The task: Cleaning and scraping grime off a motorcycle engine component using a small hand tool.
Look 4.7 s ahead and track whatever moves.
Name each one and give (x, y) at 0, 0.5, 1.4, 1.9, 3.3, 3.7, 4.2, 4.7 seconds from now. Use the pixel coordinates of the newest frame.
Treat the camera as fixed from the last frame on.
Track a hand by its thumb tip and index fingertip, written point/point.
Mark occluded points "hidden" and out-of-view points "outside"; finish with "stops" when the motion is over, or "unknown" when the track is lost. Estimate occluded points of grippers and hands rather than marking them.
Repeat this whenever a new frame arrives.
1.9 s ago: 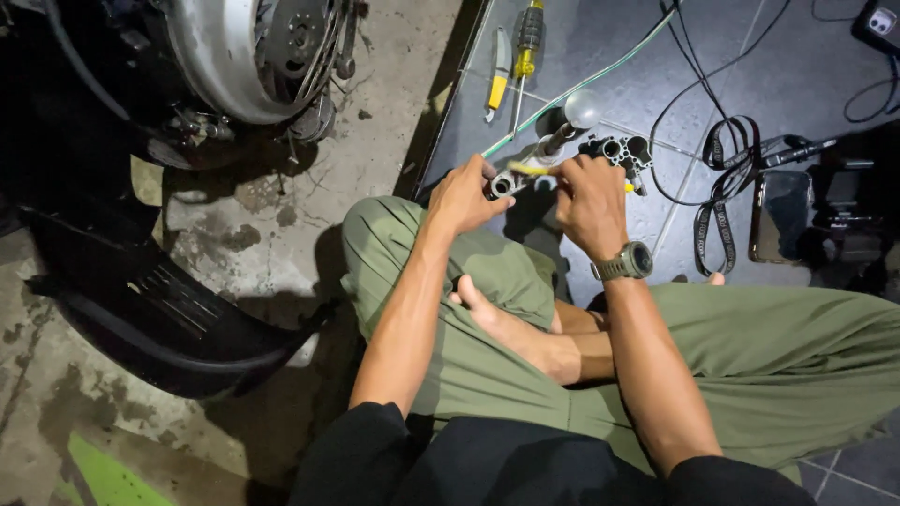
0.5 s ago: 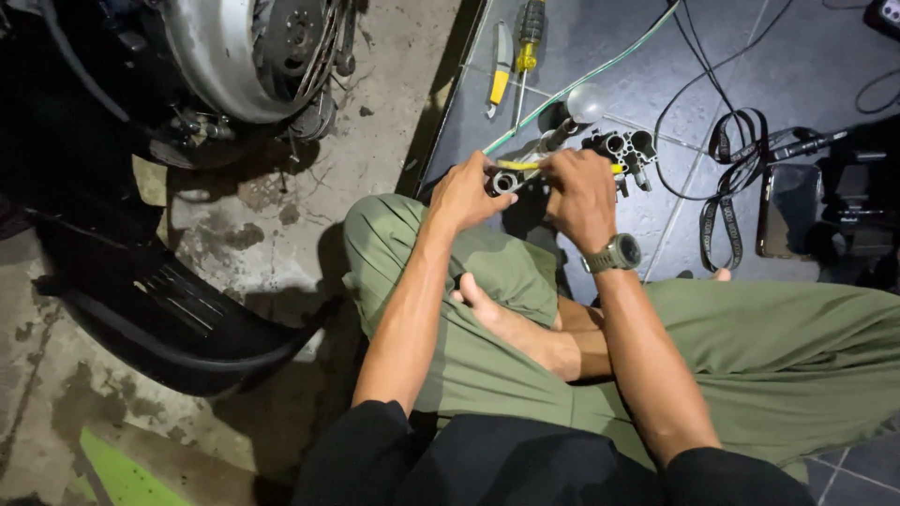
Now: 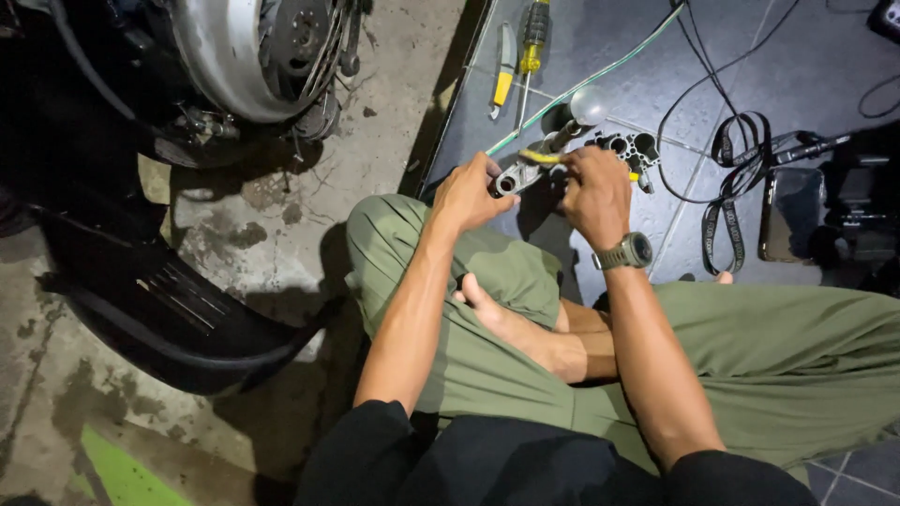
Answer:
small yellow-handled brush: (558, 160) (530, 176) (545, 175) (528, 184) (535, 174) (531, 176) (534, 175) (549, 186)
right hand: (577, 174)/(564, 167) (545, 189)/(529, 182) (557, 188)/(546, 180) (534, 197)/(523, 190) (541, 185)/(535, 178) (539, 187)/(533, 183) (542, 190)/(538, 183) (553, 200)/(559, 199)

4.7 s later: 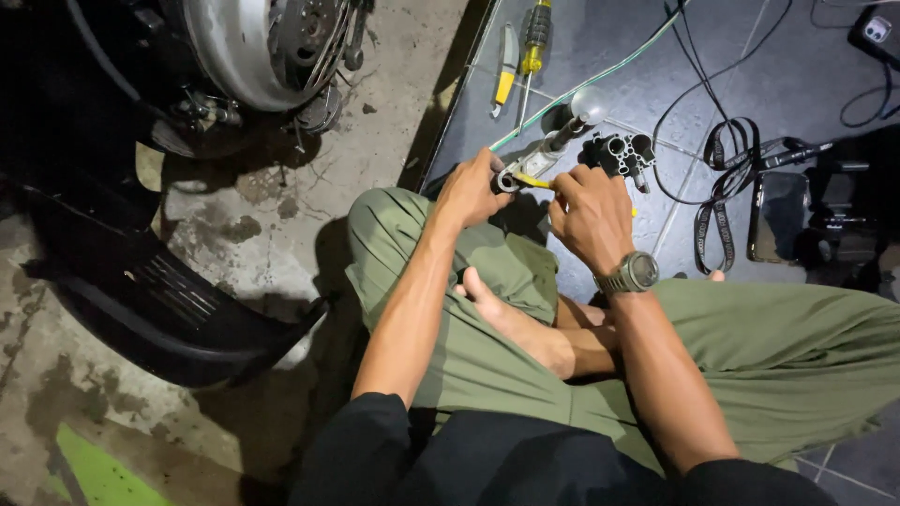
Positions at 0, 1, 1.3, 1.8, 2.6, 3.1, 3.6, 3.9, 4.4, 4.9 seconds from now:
small yellow-handled brush: (551, 186) (544, 182) (551, 187) (545, 194) (533, 193) (536, 177) stops
left hand: (508, 199)/(496, 171) (508, 200)/(496, 171) (510, 199)/(497, 170) (508, 198)/(497, 169) (506, 199)/(499, 169) (505, 199)/(495, 170) (507, 199)/(495, 171) (504, 203)/(496, 168) (492, 203)/(485, 176) (488, 202)/(485, 176)
right hand: (554, 200)/(561, 199) (550, 197)/(552, 194) (556, 200)/(557, 197) (553, 208)/(556, 207) (538, 206)/(542, 203) (542, 192)/(542, 186) (537, 198)/(543, 190) (542, 189)/(548, 185) (540, 193)/(543, 189) (541, 194)/(546, 192)

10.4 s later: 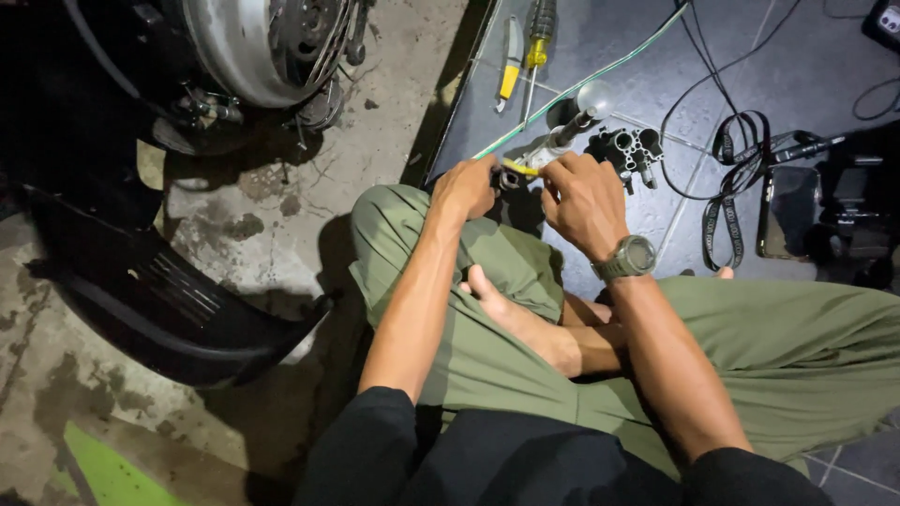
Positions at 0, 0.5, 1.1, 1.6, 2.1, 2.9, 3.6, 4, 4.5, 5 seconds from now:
small yellow-handled brush: (540, 173) (534, 179) (533, 180) (541, 173) (537, 179) (550, 178) (547, 179) (553, 182) stops
left hand: (485, 190)/(495, 173) (485, 188)/(495, 168) (485, 190)/(495, 172) (487, 192)/(492, 173) (489, 187)/(494, 171) (507, 196)/(501, 163) stops
right hand: (544, 185)/(550, 188) (541, 193)/(549, 193) (539, 192)/(545, 193) (549, 185)/(549, 183) (544, 193)/(549, 192) (555, 188)/(559, 188) (551, 193)/(560, 194) (555, 195)/(564, 196) (554, 197)/(563, 200) (555, 200)/(563, 204)

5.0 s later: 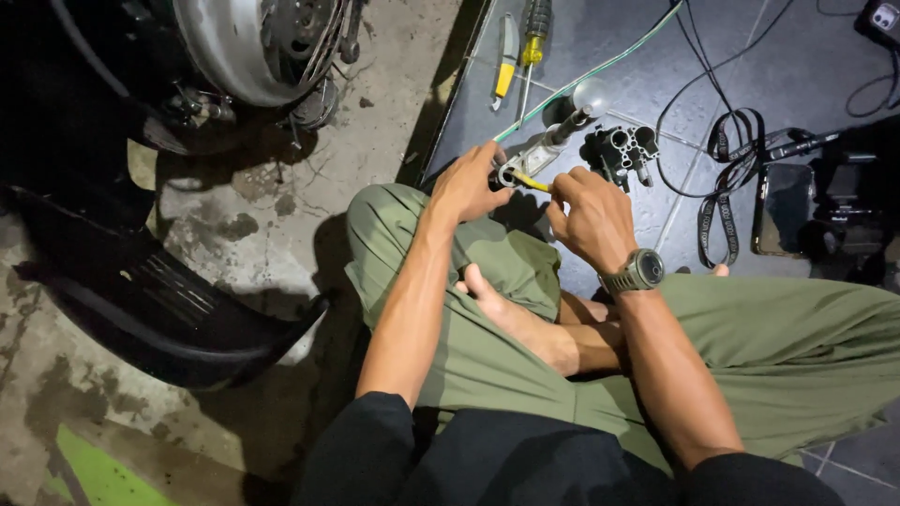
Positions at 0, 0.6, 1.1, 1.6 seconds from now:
left hand: (509, 195)/(499, 164) (507, 197)/(499, 166) (505, 198)/(502, 163) (488, 173)/(502, 154)

